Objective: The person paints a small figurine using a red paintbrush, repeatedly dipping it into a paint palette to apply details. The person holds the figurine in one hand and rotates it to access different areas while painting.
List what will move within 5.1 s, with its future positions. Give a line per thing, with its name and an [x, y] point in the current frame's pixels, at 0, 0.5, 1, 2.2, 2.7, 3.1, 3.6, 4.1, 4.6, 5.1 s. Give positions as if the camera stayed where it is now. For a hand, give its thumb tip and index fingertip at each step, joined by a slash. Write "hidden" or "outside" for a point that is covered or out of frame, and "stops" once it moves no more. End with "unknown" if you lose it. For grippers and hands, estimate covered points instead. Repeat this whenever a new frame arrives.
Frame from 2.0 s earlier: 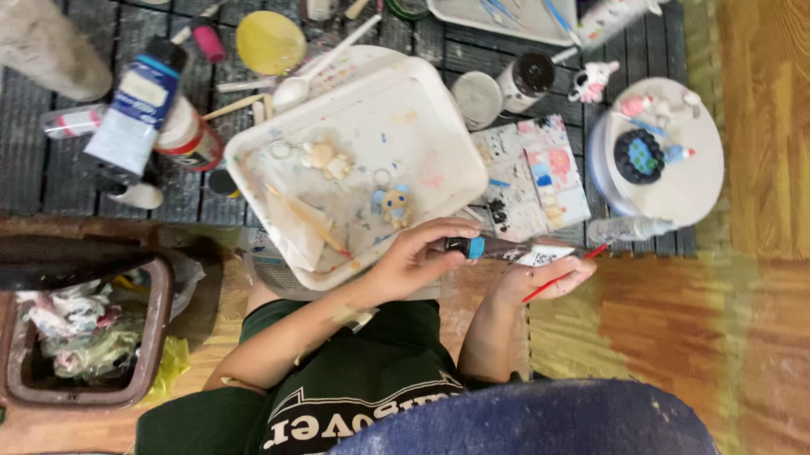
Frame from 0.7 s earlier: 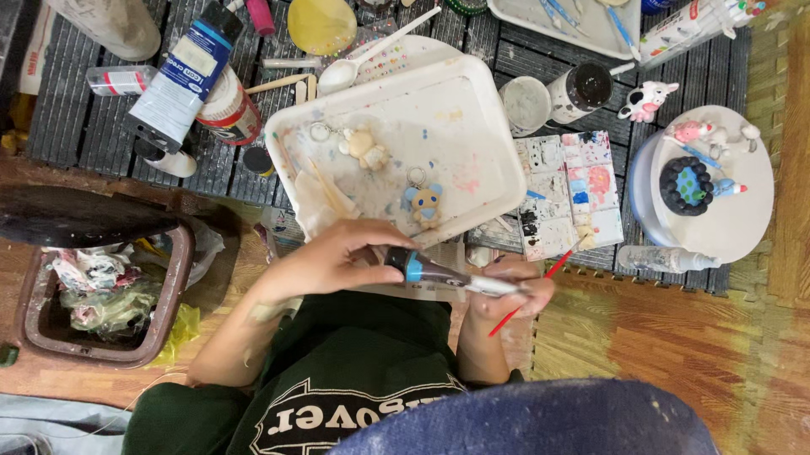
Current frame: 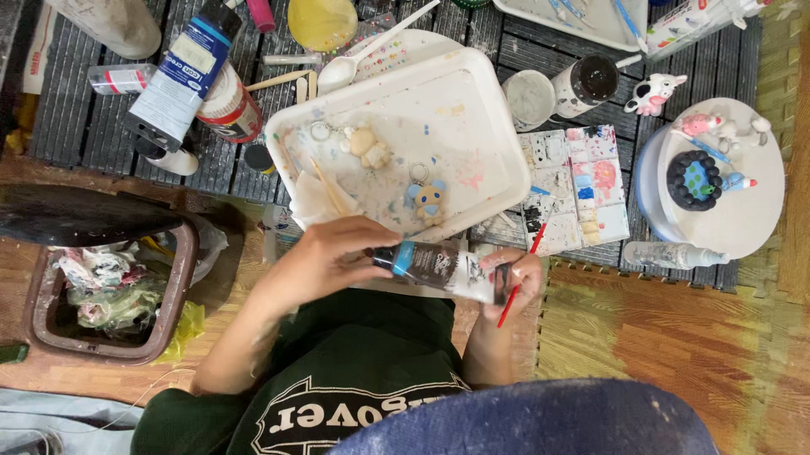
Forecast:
brown paint tube with blue band: [439, 268] [442, 259] [429, 262] [241, 182] [266, 141] stops
red paintbrush: [521, 273] [532, 264] [519, 256] [500, 238] [536, 246] [612, 263] [601, 260] [612, 275] [604, 275] [603, 266]
paint-stained white tray: [397, 153] [397, 153] [397, 153] [397, 153] [397, 153] [397, 153] [408, 166] stops
left hand: [387, 275]/[399, 236] [394, 275]/[404, 248] [380, 288]/[382, 261] [232, 222]/[211, 214] [265, 201]/[243, 181] [351, 251]/[353, 225] [357, 273]/[355, 255] [355, 260]/[361, 246] [364, 262]/[369, 249] [364, 261]/[366, 249]
right hand: [486, 305]/[509, 276] [511, 262]/[518, 265] [495, 254]/[510, 253] [499, 235]/[494, 228] [537, 244]/[524, 233] [598, 255]/[591, 259] [585, 248]/[578, 250] [604, 265]/[596, 265] [591, 258]/[594, 262] [586, 251]/[593, 252]

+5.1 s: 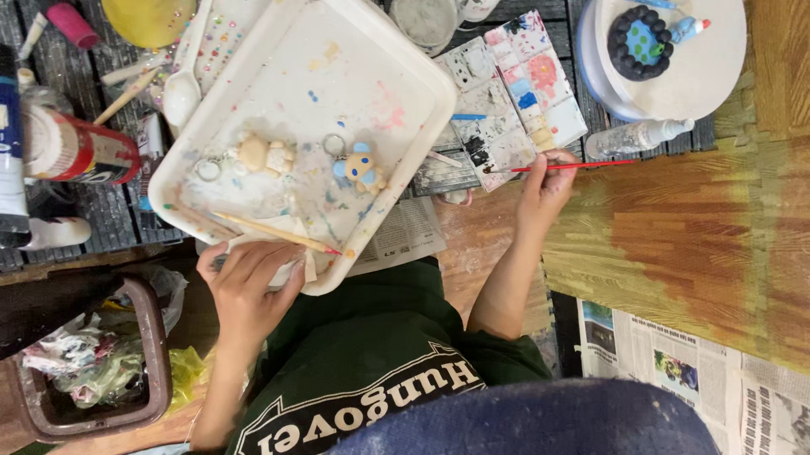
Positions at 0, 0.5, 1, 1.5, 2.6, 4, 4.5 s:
red paintbrush: [563, 167] [566, 170] [476, 199] [381, 153] [402, 140] [395, 180] [393, 174]
cream figurine keychain with white ears: [263, 154] [263, 154] [263, 154] [277, 176] [298, 193] [301, 193] [309, 185]
blue-eared figurine keychain: [361, 169] [361, 169] [361, 169] [365, 155] [363, 117] [339, 106] [339, 106]
left hand: [299, 263]/[293, 252] [302, 262]/[296, 254] [325, 275]/[315, 254] [289, 202]/[234, 146] [268, 228]/[266, 176] [294, 235]/[249, 193] [292, 232]/[263, 201]
right hand: [542, 156]/[549, 155] [543, 160]/[550, 158] [442, 181]/[461, 178] [351, 175]/[361, 136] [362, 132]/[386, 106] [351, 168]/[351, 164] [327, 181]/[340, 174]

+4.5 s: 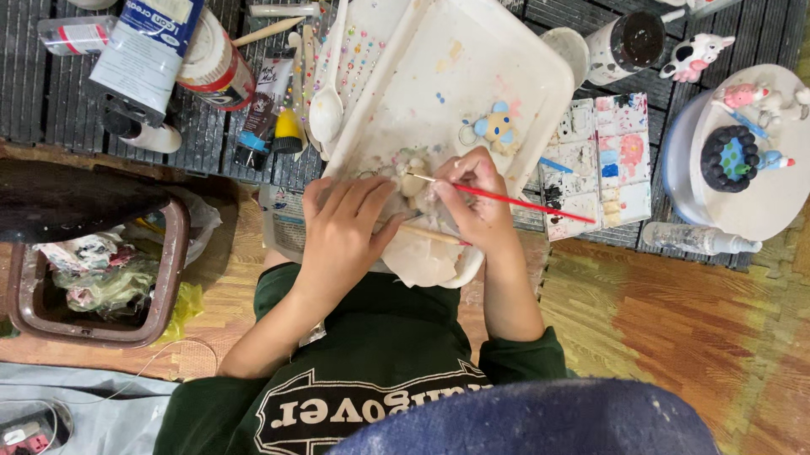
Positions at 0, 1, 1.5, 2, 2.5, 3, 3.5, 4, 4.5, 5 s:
red paintbrush: [506, 200] [501, 158] [501, 155] [500, 153] [500, 154] [506, 154] [508, 188] [505, 176] stops
right hand: [439, 184]/[456, 182] [433, 175]/[431, 179] [430, 171]/[428, 176] [431, 172]/[428, 175] [430, 171]/[429, 175] [435, 169]/[433, 171] [427, 194]/[440, 190] [425, 187]/[437, 181] stops

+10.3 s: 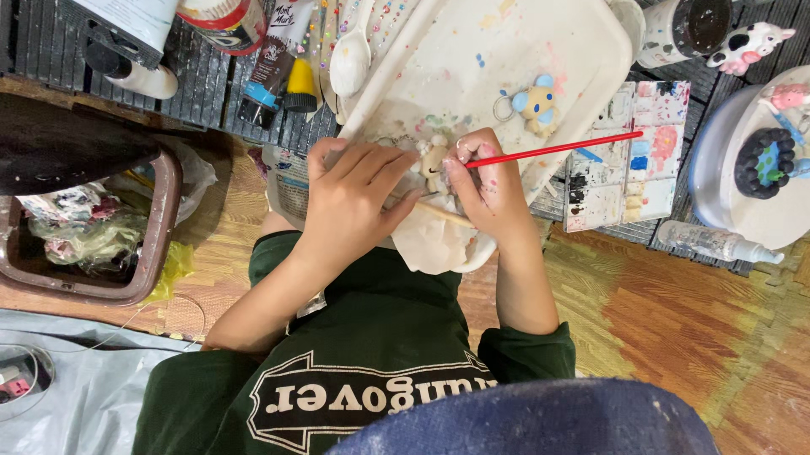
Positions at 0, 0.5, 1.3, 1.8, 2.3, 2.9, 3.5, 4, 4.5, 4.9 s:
red paintbrush: [542, 152] [543, 152] [569, 167] [541, 262] [581, 257] [617, 300] [613, 295] [607, 290] stops
cream figurine keychain with white ears: [434, 164] [433, 164] [435, 169] [448, 177] [452, 162] [486, 211] stops
left hand: [415, 193]/[411, 156] [415, 193]/[411, 156] [416, 197]/[408, 168] [423, 202]/[435, 150] [445, 196]/[434, 133] [470, 243]/[463, 198] stops
right hand: [451, 161]/[463, 160] [452, 160]/[464, 159] [478, 166]/[497, 163] [502, 219]/[518, 219] [531, 223]/[533, 218] [541, 263]/[540, 248] [537, 256]/[534, 243] [533, 248]/[529, 239] stops

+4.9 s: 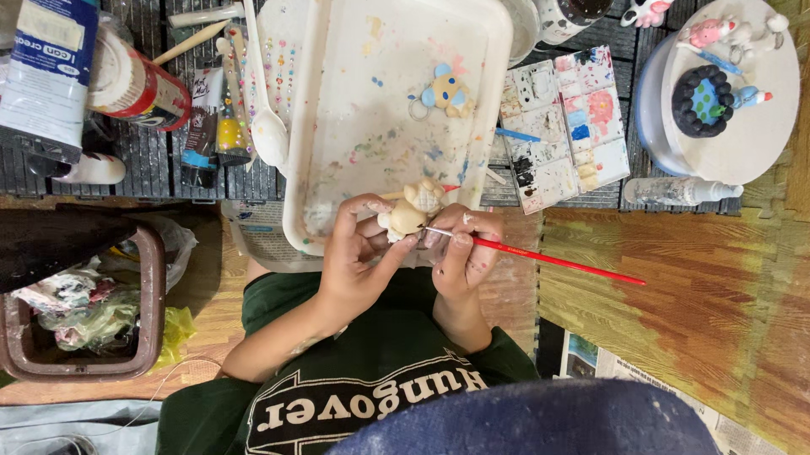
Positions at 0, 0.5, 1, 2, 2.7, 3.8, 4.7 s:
red paintbrush: [535, 255] [538, 256] [540, 248] [537, 250] [539, 247] [648, 265] [598, 220]
cream figurine keychain with white ears: [411, 210] [414, 211] [413, 210] [411, 211] [412, 210] [384, 191] [377, 187]
left hand: [408, 241]/[387, 205] [409, 242]/[388, 206] [410, 241]/[389, 205] [408, 242]/[386, 206] [409, 242]/[388, 206] [363, 209]/[366, 174] [370, 209]/[370, 170]
right hand: [460, 235]/[460, 222] [464, 234]/[465, 219] [472, 237]/[469, 219] [461, 232]/[461, 220] [466, 230]/[466, 215] [619, 217]/[619, 218] [557, 197]/[563, 204]

